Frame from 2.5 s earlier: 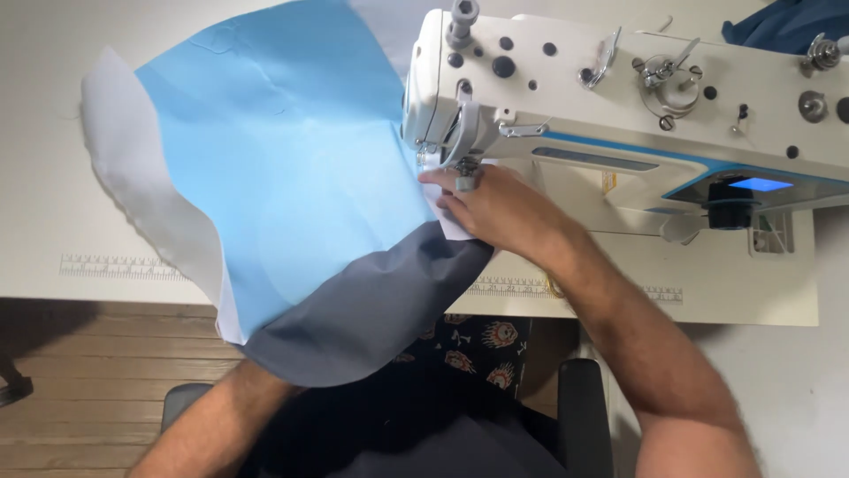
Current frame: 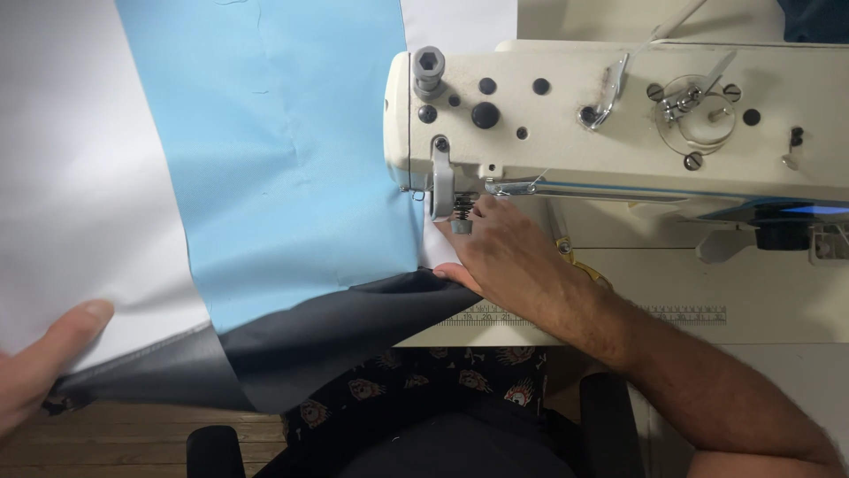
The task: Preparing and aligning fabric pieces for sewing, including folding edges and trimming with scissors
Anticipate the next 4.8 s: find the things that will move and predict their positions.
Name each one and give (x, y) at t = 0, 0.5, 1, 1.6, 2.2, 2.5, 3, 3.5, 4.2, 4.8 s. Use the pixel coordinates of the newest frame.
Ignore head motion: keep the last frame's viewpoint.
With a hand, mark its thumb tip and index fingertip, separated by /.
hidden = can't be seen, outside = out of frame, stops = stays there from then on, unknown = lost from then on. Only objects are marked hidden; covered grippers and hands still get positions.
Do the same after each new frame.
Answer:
blue, white and dark gray fabric panel: (285, 166) (297, 162) (293, 169) (292, 150) (299, 156) (299, 149) (302, 144) (298, 135) (296, 140) (298, 121)
right hand: (436, 275)/(445, 226) (453, 278)/(447, 218) (451, 274)/(476, 239) (446, 253)/(470, 219) (451, 257)/(432, 221) (455, 258)/(444, 218) (475, 262)/(445, 212) (482, 251)/(530, 242) (488, 245)/(522, 234) (526, 206)/(503, 205)

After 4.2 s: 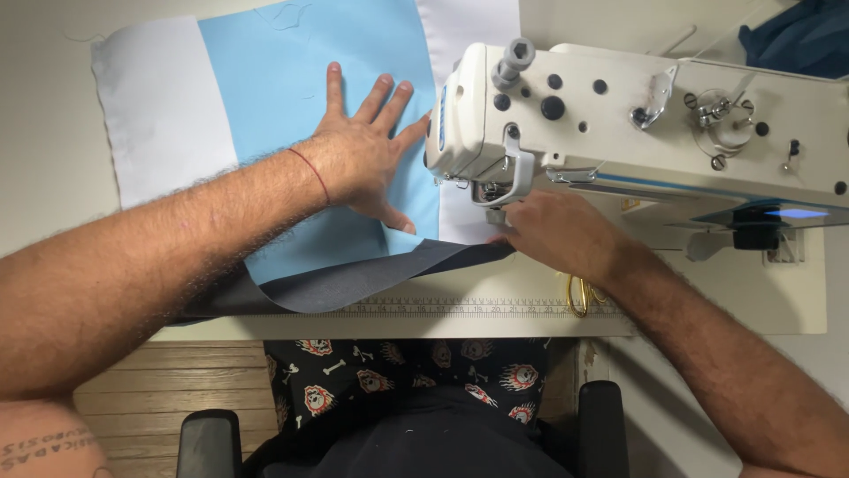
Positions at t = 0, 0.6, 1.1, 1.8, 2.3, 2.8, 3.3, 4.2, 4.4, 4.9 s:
blue, white and dark gray fabric panel: (312, 126) (314, 107) (320, 95) (332, 129) (337, 136) (328, 140) (337, 134) (328, 115) (331, 114) (332, 104)
left hand: (414, 236)/(433, 114) (413, 220)/(437, 96) (413, 210)/(443, 91) (428, 229)/(432, 110) (415, 230)/(427, 107) (432, 227)/(422, 109) (429, 229)/(433, 110) (429, 220)/(424, 98) (431, 213)/(427, 92) (431, 201)/(427, 84)
right hand: (493, 240)/(524, 231) (528, 205)/(507, 203) (511, 221)/(503, 233) (500, 247)/(461, 229) (473, 232)/(459, 206) (465, 231)/(465, 217) (503, 247)/(472, 225) (492, 287)/(527, 248) (493, 283)/(468, 214) (497, 271)/(520, 244)

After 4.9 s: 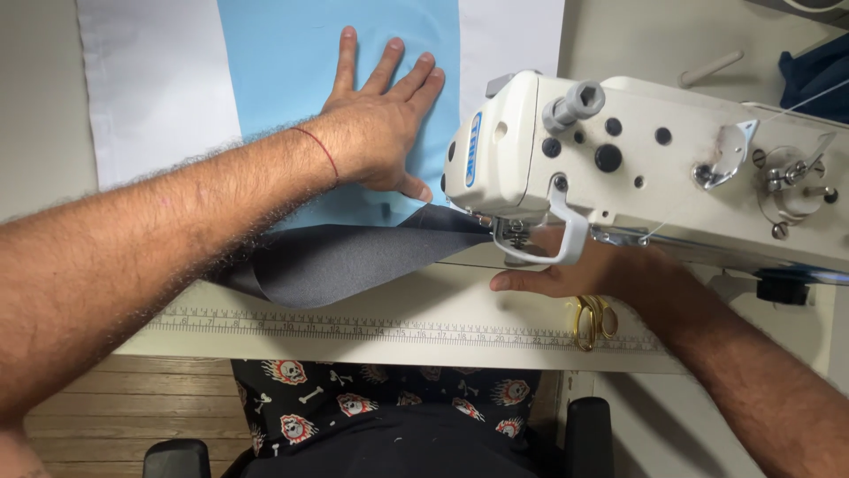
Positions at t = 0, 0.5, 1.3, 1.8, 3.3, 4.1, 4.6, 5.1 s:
blue, white and dark gray fabric panel: (332, 86) (334, 80) (351, 96) (331, 100) (290, 81) (233, 81) (61, 89) outside
gold-handled scissors: (588, 311) (588, 311) (588, 311) (588, 311) (588, 311) (588, 311) (588, 311) (565, 298)
left hand: (433, 203)/(440, 72) (434, 198)/(442, 66) (431, 245)/(431, 206) (419, 226)/(411, 222) (410, 215)/(398, 171) (368, 238)/(400, 144) (322, 236)/(327, 124) (245, 246)/(248, 164)
right hand: (499, 287)/(526, 259) (495, 287)/(508, 250) (482, 284)/(468, 240) (503, 250)/(527, 256) (465, 259)/(472, 220) (416, 279)/(424, 220) (474, 320)/(480, 286) (579, 345)/(606, 321)

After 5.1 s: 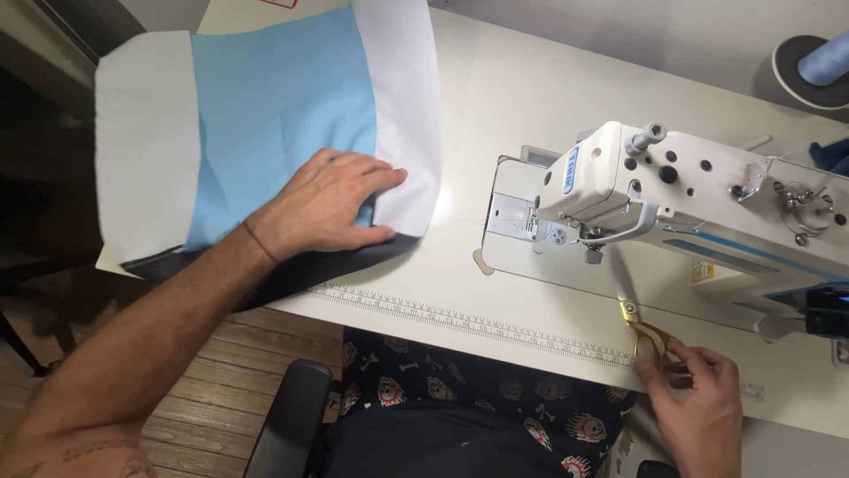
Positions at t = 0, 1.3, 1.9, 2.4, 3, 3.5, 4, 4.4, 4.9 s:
blue, white and dark gray fabric panel: (279, 133) (260, 148) (271, 143) (257, 141) (303, 185) (304, 196) (307, 210) (301, 225) (288, 227)
gold-handled scissors: (631, 316) (636, 364) (441, 284) (467, 344) (493, 379) (496, 334) (462, 334) (439, 344) (458, 345)
left hand: (395, 233)/(404, 178) (349, 243)/(359, 221) (357, 247)/(363, 221) (366, 260)/(363, 237) (398, 241)/(396, 218) (404, 223)/(405, 219) (387, 246)/(389, 246) (396, 254)/(401, 253) (324, 244)/(334, 239)
right hand: (644, 363)/(668, 345) (650, 418)/(657, 386) (493, 282)/(406, 319) (502, 365)/(445, 400) (448, 330)/(472, 327) (455, 295)/(463, 300) (477, 330)/(474, 371) (455, 334)/(460, 385) (466, 376)/(470, 382)

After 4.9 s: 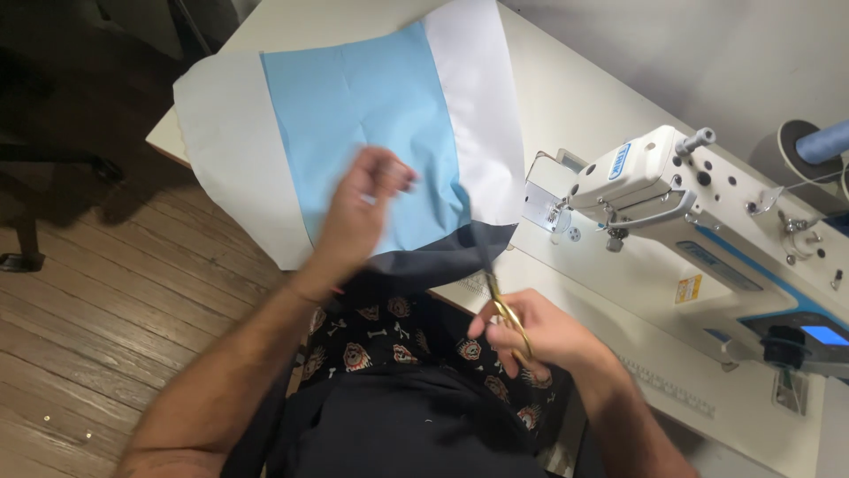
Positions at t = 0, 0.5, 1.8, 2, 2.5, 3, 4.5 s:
blue, white and dark gray fabric panel: (365, 143) (368, 152) (480, 385) (452, 387) (469, 339) (490, 375) (443, 354)
gold-handled scissors: (492, 283) (549, 255) (728, 297) (715, 288) (718, 314) (580, 354) outside
left hand: (393, 167)/(399, 168) (425, 208)/(470, 169) (646, 245)/(572, 277) (630, 273)/(572, 277) (444, 307)/(466, 301) (497, 367)/(503, 328) (468, 316)/(436, 311)
right hand: (483, 321)/(478, 334) (485, 261)/(521, 250) (600, 326)/(652, 282) (616, 313)/(641, 263) (634, 311)/(708, 257) (542, 393)/(617, 367) (517, 424)/(539, 427)

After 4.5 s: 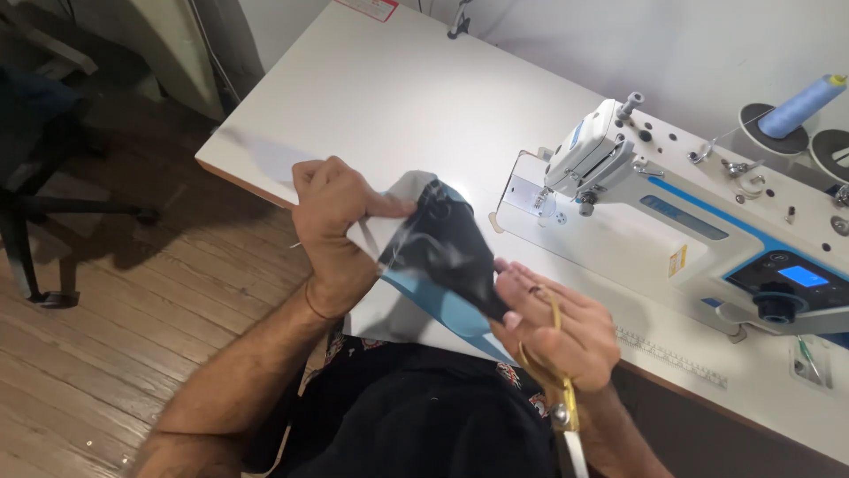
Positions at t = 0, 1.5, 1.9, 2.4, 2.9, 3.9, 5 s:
blue, white and dark gray fabric panel: (422, 266) (438, 300) (451, 293) (461, 288) (462, 289) (432, 285) (324, 213)
gold-handled scissors: (568, 405) (608, 303) (574, 347) (568, 331) (598, 306) (620, 309) (618, 294)
left hand: (430, 210)/(408, 215) (470, 314)/(430, 334) (479, 299)/(456, 319) (498, 305)/(452, 327) (496, 306)/(465, 321) (458, 257)/(459, 233) unknown
right hand: (488, 322)/(510, 328) (582, 355)/(614, 317) (567, 393)/(600, 359) (555, 378)/(584, 339) (564, 350)/(593, 317) (635, 356)/(625, 337) (519, 213)/(517, 209)

